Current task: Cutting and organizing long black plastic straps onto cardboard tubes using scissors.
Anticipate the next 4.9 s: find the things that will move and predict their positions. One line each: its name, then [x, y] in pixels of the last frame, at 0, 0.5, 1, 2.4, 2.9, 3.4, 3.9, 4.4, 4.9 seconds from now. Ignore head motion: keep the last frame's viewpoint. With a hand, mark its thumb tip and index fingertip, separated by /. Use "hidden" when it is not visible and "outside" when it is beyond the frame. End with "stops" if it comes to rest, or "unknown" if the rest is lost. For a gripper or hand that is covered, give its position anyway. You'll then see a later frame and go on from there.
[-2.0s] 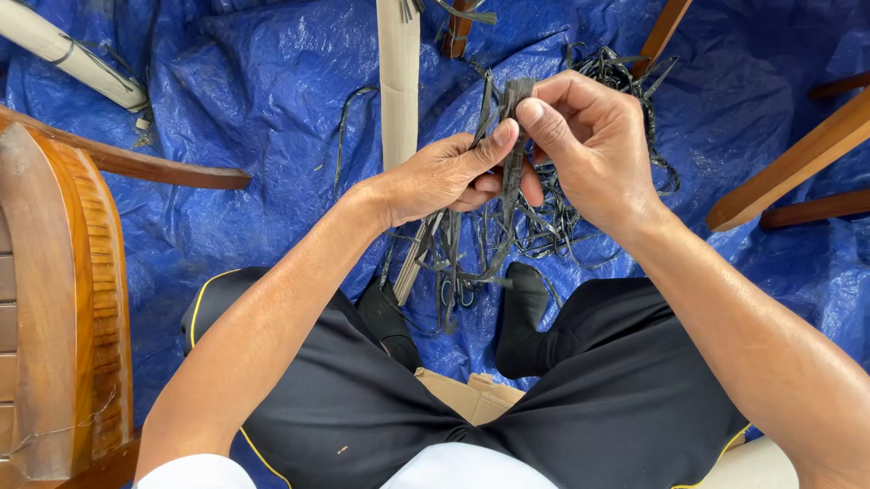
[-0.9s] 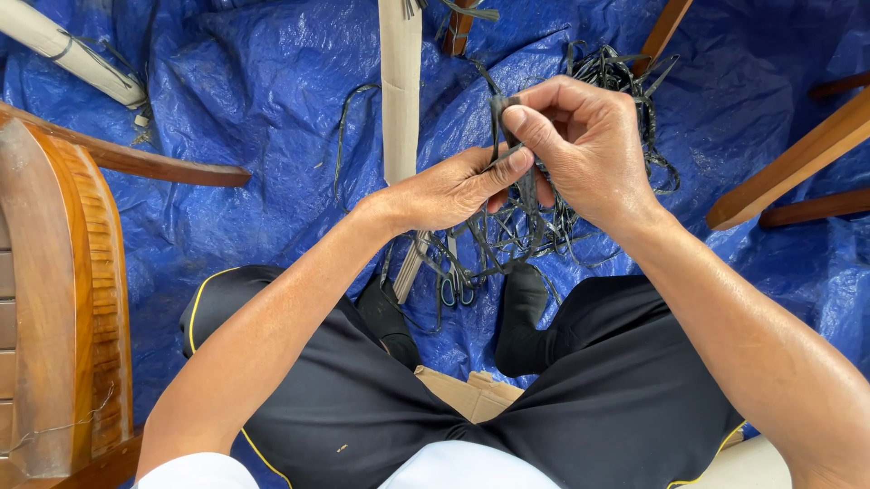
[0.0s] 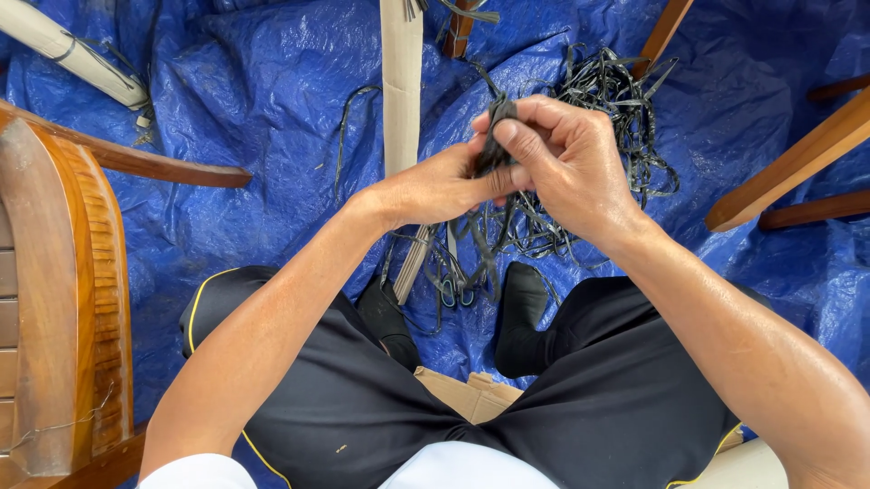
scissors with black and teal handles: [455, 274] [455, 274] [455, 274] [455, 274] [455, 274] [455, 274] [469, 274] [462, 294] [448, 216]
bundle of black plastic straps: [498, 143] [514, 131] [510, 128] [415, 129] [452, 99] [403, 75] [389, 65] [389, 84] [406, 129]
left hand: [525, 167]/[520, 189] [497, 116]/[499, 66] [502, 123]/[509, 81] [334, 30]/[330, 18] [452, 118]/[410, 99] [404, 82]/[385, 94] [386, 68]/[385, 83] [374, 80]/[368, 95] [394, 128]/[399, 129]
right hand: [502, 127]/[483, 127] [515, 108]/[497, 121] [515, 104]/[500, 138] [487, 121]/[504, 152] [487, 108]/[516, 122] [498, 189]/[501, 189] [465, 306]/[487, 293] [458, 326]/[457, 319] [454, 273]/[426, 264]

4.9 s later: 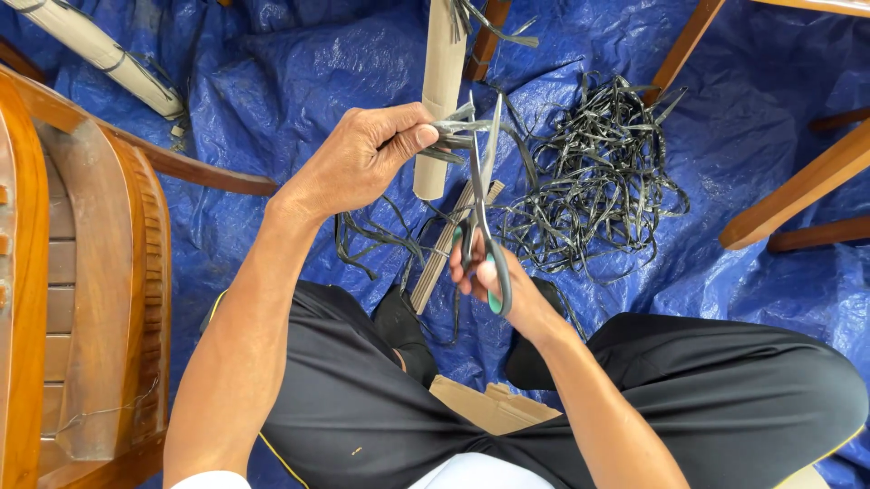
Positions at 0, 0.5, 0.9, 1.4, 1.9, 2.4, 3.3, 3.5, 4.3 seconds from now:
scissors with black and teal handles: [481, 217] [479, 198] [479, 194] [481, 219] [471, 284] [471, 284] [471, 295] stops
bundle of black plastic straps: [446, 133] [445, 141] [445, 143] [435, 138] [329, 75] [325, 75] [375, 155] [375, 158] [384, 164]
left hand: [436, 131]/[437, 133] [438, 141]/[434, 148] [438, 145]/[435, 151] [434, 135]/[425, 147] [368, 75]/[355, 84] [366, 63]/[354, 86] [259, 22]/[269, 69] [210, 24]/[236, 72] [202, 29]/[228, 74]
right hand: [489, 272]/[453, 265] [479, 235]/[451, 246] [483, 228]/[452, 249] [458, 251]/[461, 268] [478, 314]/[495, 305] [480, 322]/[492, 304] [453, 182]/[449, 214] [473, 184]/[475, 220] [528, 202]/[531, 224]

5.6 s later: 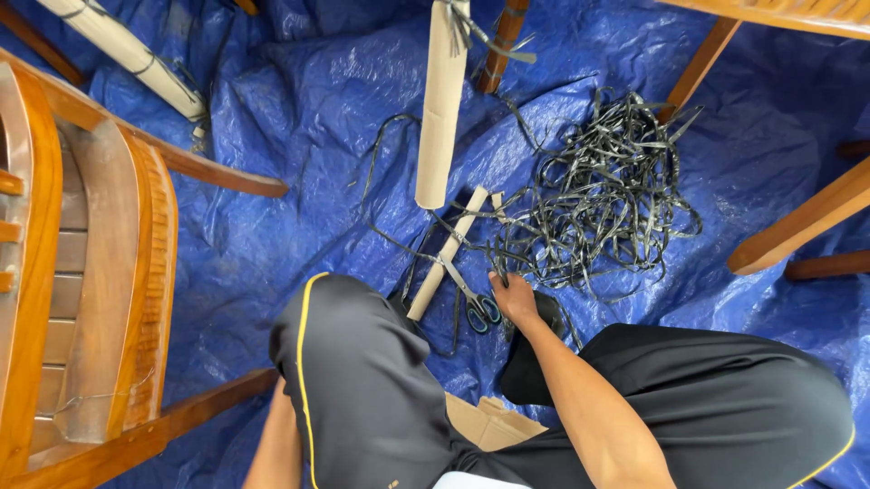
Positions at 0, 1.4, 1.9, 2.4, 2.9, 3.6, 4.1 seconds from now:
bundle of black plastic straps: [504, 265] [488, 250] [478, 237] [485, 248] [510, 247] [539, 268] [510, 228]
single black plastic strap: hidden hidden hidden hidden [426, 242] [382, 217] [394, 231]
left hand: [316, 251]/[338, 258] [208, 254]/[219, 250] [238, 233]/[240, 227] [437, 251]/[430, 244] [420, 227]/[419, 222] [343, 172]/[349, 161] [369, 183]/[376, 178]
right hand: [491, 273]/[500, 285] [482, 246]/[486, 254] [483, 246]/[492, 258] [481, 268]/[489, 274] [505, 267]/[509, 274] [530, 278]/[556, 276] [456, 223]/[451, 213]

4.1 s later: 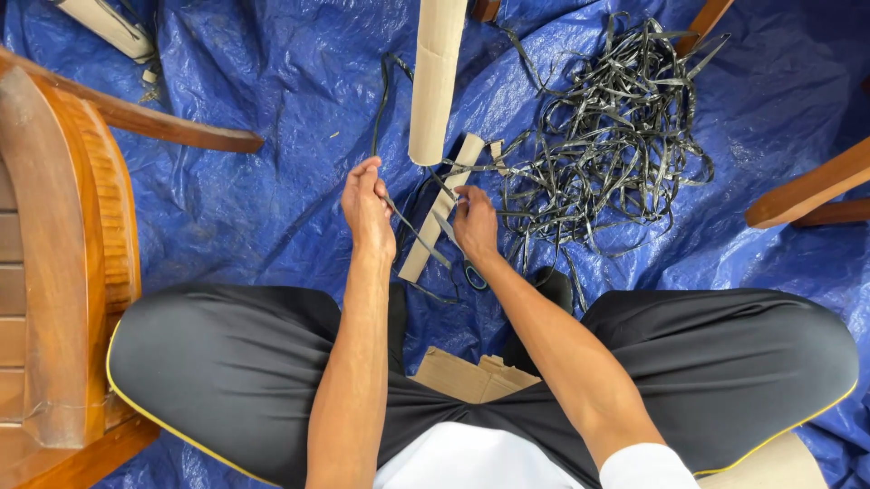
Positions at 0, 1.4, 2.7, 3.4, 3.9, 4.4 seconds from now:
single black plastic strap: [401, 217] [438, 80] [469, 21] [479, 35] [485, 41] [474, 47]
left hand: [371, 166]/[378, 159] [466, 99]/[465, 98] [427, 33]/[415, 22] [481, 51]/[475, 35] [478, 50]/[482, 28] [449, 35]/[453, 29]
right hand: [464, 201]/[459, 190] [458, 67]/[458, 68] [487, 44]/[500, 54] [480, 47]/[490, 47] [492, 49]/[502, 52] [493, 32]/[475, 35]

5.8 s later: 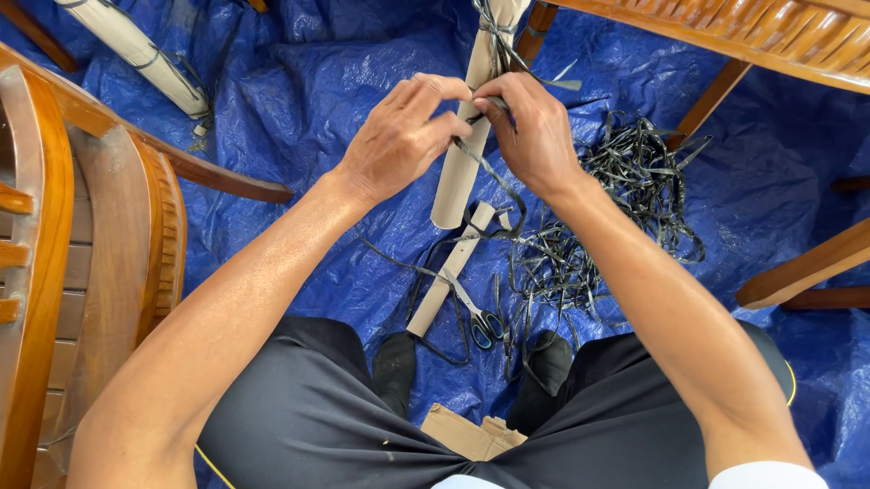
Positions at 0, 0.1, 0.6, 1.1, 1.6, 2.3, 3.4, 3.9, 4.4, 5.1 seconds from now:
single black plastic strap: [476, 136] [476, 134] [463, 140] [470, 166] [464, 134] [455, 132] [465, 99] [451, 104] [492, 108] [501, 106]
left hand: [454, 134]/[460, 128] [453, 133]/[455, 121] [451, 110]/[464, 96] [464, 120]/[477, 104] [466, 116]/[456, 113] [456, 112]/[454, 118] [449, 91]/[446, 88] [438, 106]/[433, 104] [470, 109]/[476, 82] [476, 117]/[467, 104]
right hand: [478, 106]/[483, 98] [484, 108]/[492, 103] [483, 152]/[476, 152] [481, 150]/[479, 153] [487, 113]/[479, 116] [474, 95]/[474, 101] [512, 103]/[504, 106] [488, 114]/[484, 109] [475, 109]/[475, 101] [481, 110]/[481, 107]

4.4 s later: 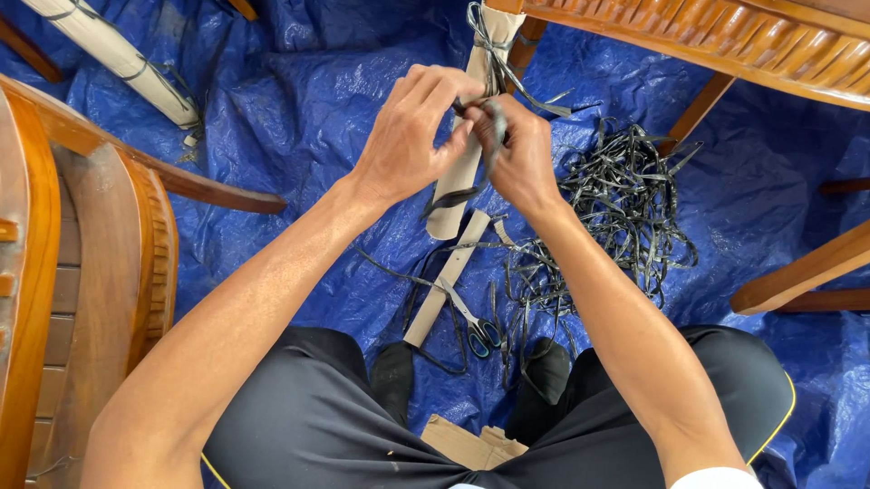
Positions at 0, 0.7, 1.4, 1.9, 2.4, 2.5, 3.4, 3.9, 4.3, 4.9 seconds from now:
single black plastic strap: [489, 120] [498, 116] [485, 122] [482, 117] [482, 118] [482, 118] [482, 157] [483, 162] [486, 172] [469, 154]
left hand: [468, 121]/[474, 95] [473, 127]/[464, 114] [471, 109]/[472, 93] [464, 113]/[466, 105] [459, 107]/[460, 103] [459, 101]/[457, 101] [474, 225]/[470, 198] [473, 175]/[473, 188] [485, 193]/[483, 197] [468, 166]/[474, 177]
right hand: [472, 120]/[472, 112] [478, 120]/[478, 117] [478, 107]/[487, 101] [476, 108]/[490, 100] [484, 116]/[492, 110] [494, 123]/[503, 121] [478, 180]/[500, 170] [485, 313]/[485, 308] [489, 338]/[500, 329] [476, 356]/[490, 343]

